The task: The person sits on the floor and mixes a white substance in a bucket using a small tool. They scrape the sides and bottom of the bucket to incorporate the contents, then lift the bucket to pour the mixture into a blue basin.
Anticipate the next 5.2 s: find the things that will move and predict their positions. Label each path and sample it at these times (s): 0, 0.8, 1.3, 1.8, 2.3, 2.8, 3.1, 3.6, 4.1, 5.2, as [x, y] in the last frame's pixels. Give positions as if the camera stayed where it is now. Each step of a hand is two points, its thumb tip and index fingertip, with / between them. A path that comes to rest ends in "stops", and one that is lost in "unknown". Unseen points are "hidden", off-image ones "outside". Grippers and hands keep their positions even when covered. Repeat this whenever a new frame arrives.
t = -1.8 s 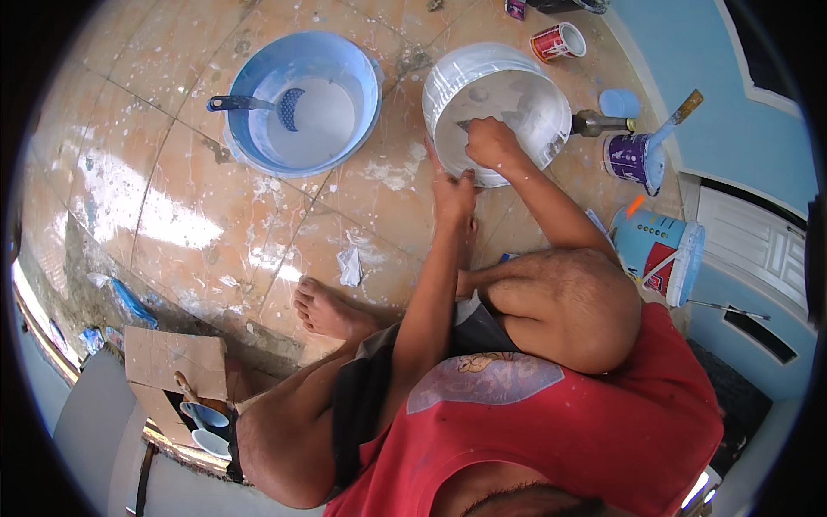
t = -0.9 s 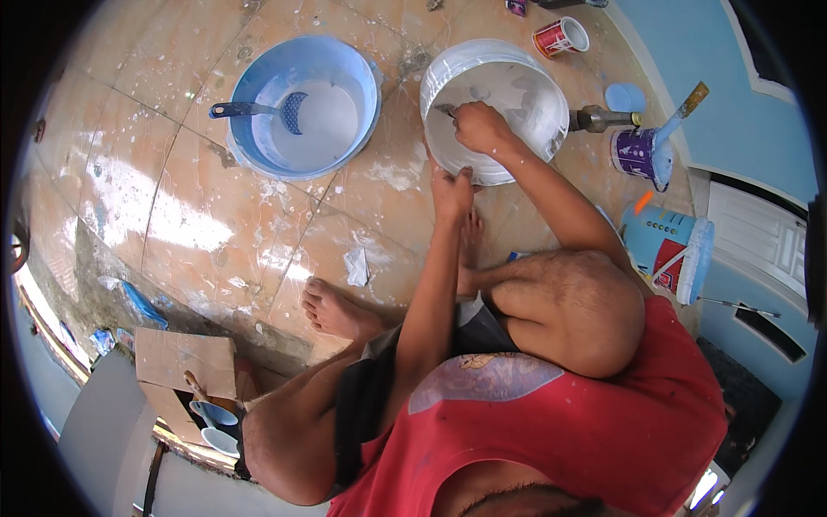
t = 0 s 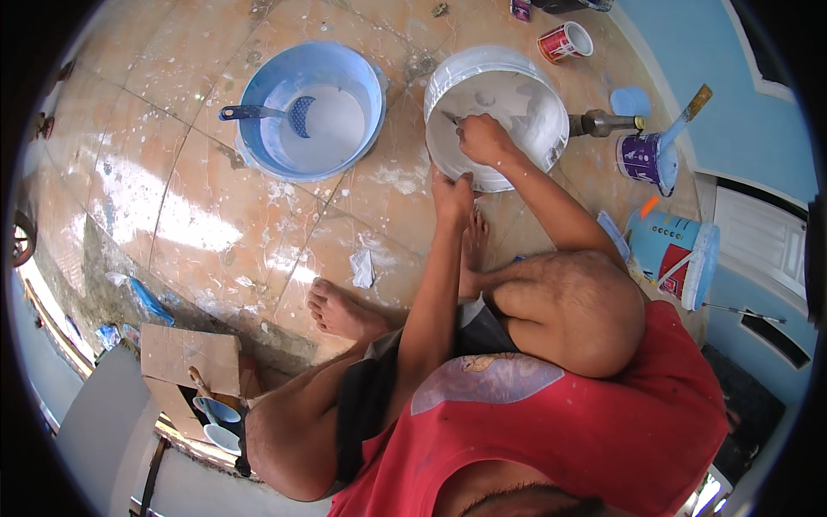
small wooden-handled scraper: [457, 121] [460, 117] [458, 133] [475, 150] [481, 140] [510, 77] [504, 75] [461, 130] [489, 77] [488, 96]
left hand: [470, 175]/[446, 148] [469, 180]/[451, 158] [466, 178]/[452, 161] [460, 174]/[455, 164] [452, 175]/[442, 161] [465, 168]/[427, 121] [470, 173]/[429, 126] [472, 182]/[431, 143] [468, 182]/[426, 141] [480, 175]/[433, 144]
right hand: [462, 134]/[465, 135] [464, 136]/[461, 134] [473, 146]/[473, 143] [486, 157]/[485, 155] [484, 156]/[484, 152] [512, 92]/[515, 85] [508, 88]/[510, 81] [479, 138]/[481, 131] [495, 91]/[493, 81] [493, 108]/[494, 98]

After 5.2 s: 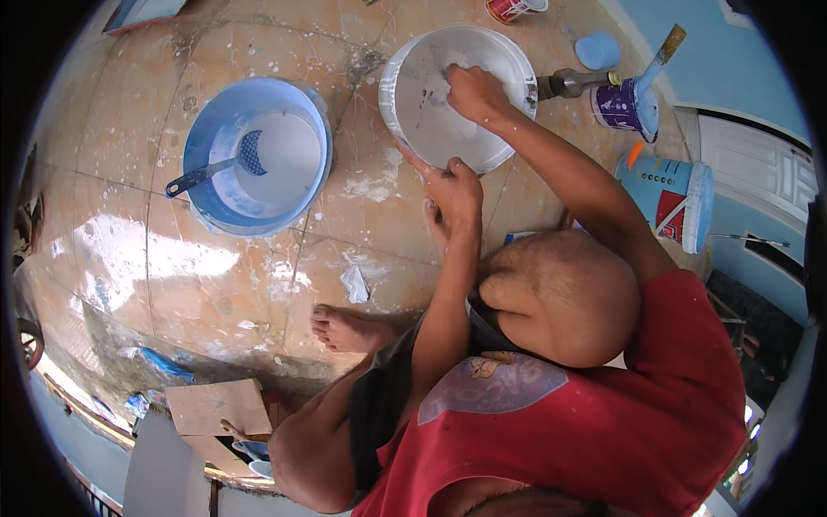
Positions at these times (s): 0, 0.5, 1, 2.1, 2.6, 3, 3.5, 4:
white plastic bucket: [459, 100] [467, 99] [482, 94] [476, 98] [474, 100] [469, 97] [481, 102] [474, 101]
small wooden-handled scraper: [450, 75] [458, 62] [464, 73] [459, 84] [453, 88] [434, 92] [452, 87] [455, 76]
left hand: [456, 165]/[400, 142] [460, 157]/[405, 134] [467, 152]/[412, 130] [458, 160]/[405, 138] [453, 161]/[400, 141] [447, 152]/[404, 124] [433, 135]/[407, 100] [435, 136]/[407, 100]
right hand: [457, 87]/[457, 75] [462, 82]/[464, 72] [457, 81]/[459, 75] [456, 98]/[459, 90] [447, 101]/[454, 97] [456, 100]/[453, 93] [448, 91]/[453, 84] [453, 83]/[460, 76]

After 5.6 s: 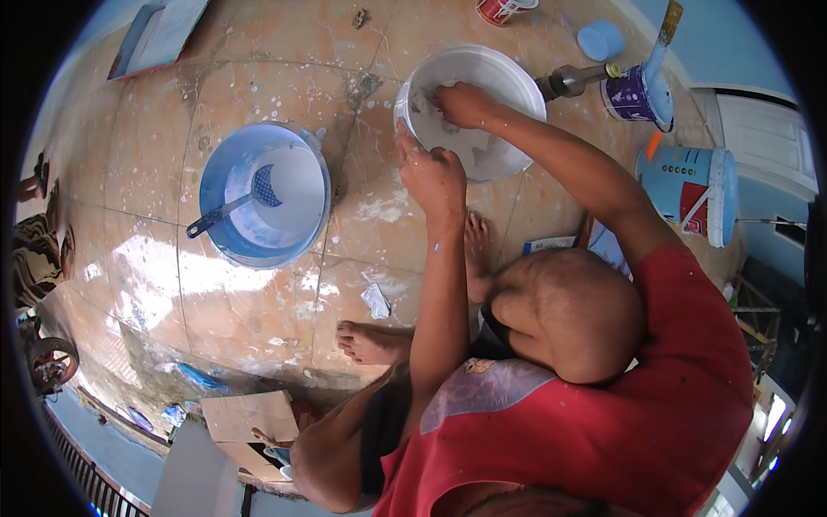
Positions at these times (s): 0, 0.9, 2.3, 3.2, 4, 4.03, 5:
white plastic bucket: [470, 111] [463, 107] [459, 129] [457, 127] [457, 123] [453, 123] [461, 122]
small wooden-handled scraper: [438, 100] [433, 84] [466, 93] [459, 110] [442, 123] [432, 125] [449, 100]
left hand: [433, 154]/[400, 122] [433, 152]/[399, 121] [459, 194]/[404, 176] [460, 193]/[412, 182] stops
right hand: [443, 108]/[444, 103] [454, 94]/[448, 88] [470, 113]/[473, 104] [456, 109]/[467, 105] [444, 123]/[446, 114] [440, 125]/[442, 117] [447, 103]/[453, 97]

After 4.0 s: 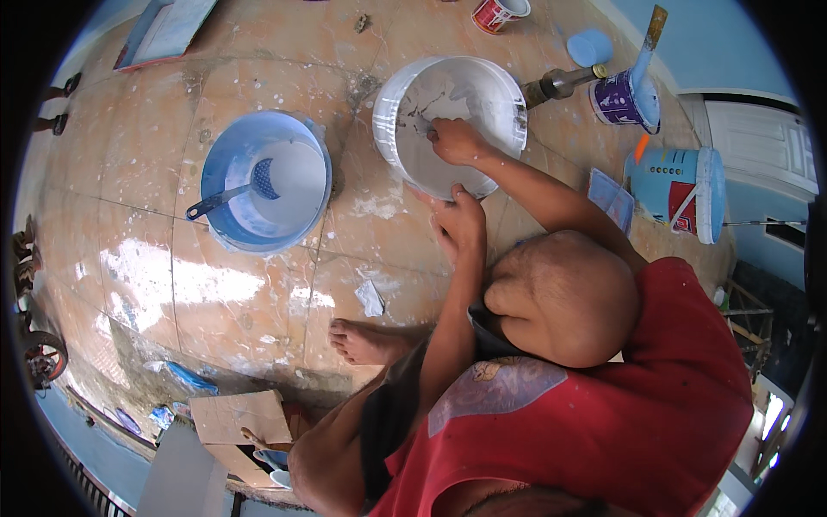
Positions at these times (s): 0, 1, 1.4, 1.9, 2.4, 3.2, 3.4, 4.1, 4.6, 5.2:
small wooden-handled scraper: [430, 131] [447, 106] [451, 107] [459, 95] [467, 87] [436, 101] [428, 108] [429, 106] [439, 114] [455, 89]
right hand: [438, 130]/[440, 123] [445, 109]/[451, 104] [446, 112]/[454, 108] [457, 103]/[459, 96] [459, 103]/[461, 101] [447, 109]/[446, 104] [439, 117]/[435, 107] [438, 114]/[436, 109] [445, 127]/[445, 118] [457, 96]/[462, 88]

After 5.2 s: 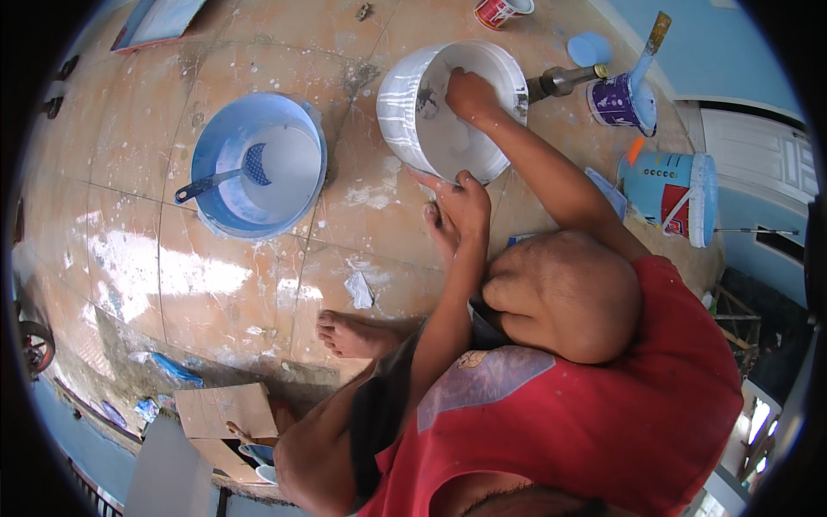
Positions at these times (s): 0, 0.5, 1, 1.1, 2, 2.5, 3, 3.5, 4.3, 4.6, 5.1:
white plastic bucket: [452, 112] [448, 108] [430, 122] [432, 120] [400, 138] [407, 138] [408, 132] [411, 136] [410, 130] [410, 128] [412, 123]
small wooden-handled scraper: [452, 81] [443, 75] [444, 100] [455, 89] [419, 100] [425, 100] [408, 90] [404, 112] [418, 84] [403, 110] [409, 99]
left hand: [463, 176]/[409, 173] [462, 170]/[414, 169] [457, 172]/[444, 168] [461, 170]/[450, 164] [403, 188]/[400, 188] [420, 193]/[409, 184] [435, 190]/[428, 182] [438, 190]/[427, 186] [434, 186]/[425, 178] stops
right hand: [454, 88]/[459, 80] [443, 89]/[447, 84] [448, 119]/[456, 108] [451, 113]/[461, 101] [421, 124]/[422, 98] [423, 116]/[435, 108] [411, 106]/[419, 96] [404, 114]/[411, 109] [418, 98]/[422, 90] [409, 116]/[414, 107] [416, 115]/[417, 104]

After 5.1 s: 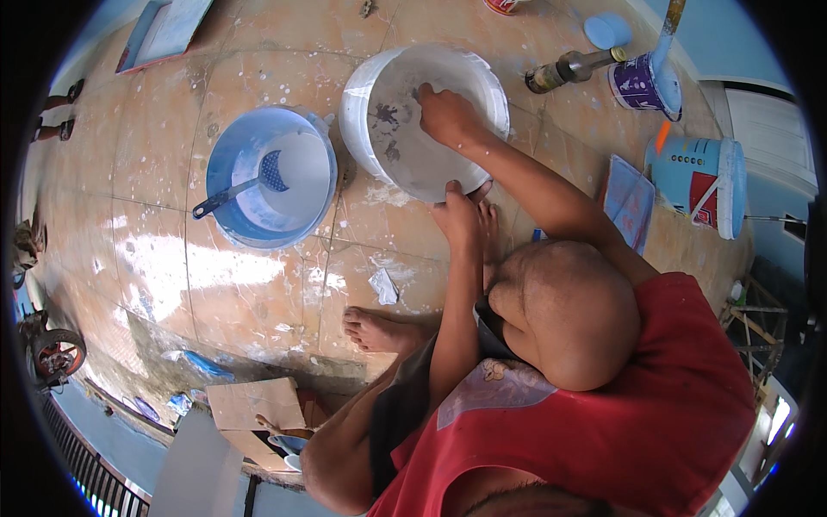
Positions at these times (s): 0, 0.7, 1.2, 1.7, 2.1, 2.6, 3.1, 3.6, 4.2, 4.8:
small wooden-handled scraper: [421, 97] [409, 92] [421, 76] [409, 107] [412, 89] [419, 92] [428, 85] [431, 85] [425, 85] [428, 93]
left hand: [453, 184]/[446, 173] [455, 184]/[420, 173] [454, 187]/[427, 177] [452, 182]/[412, 182] [455, 181]/[415, 183] [458, 180]/[419, 181] [464, 188]/[429, 184] stops
right hand: [430, 113]/[430, 102] [409, 100]/[415, 93] [426, 92]/[423, 83] [417, 111]/[417, 104] [422, 101]/[418, 94] [427, 99]/[422, 93] [430, 93]/[430, 85] [439, 93]/[435, 84] [428, 93]/[426, 86] [439, 101]/[434, 92]

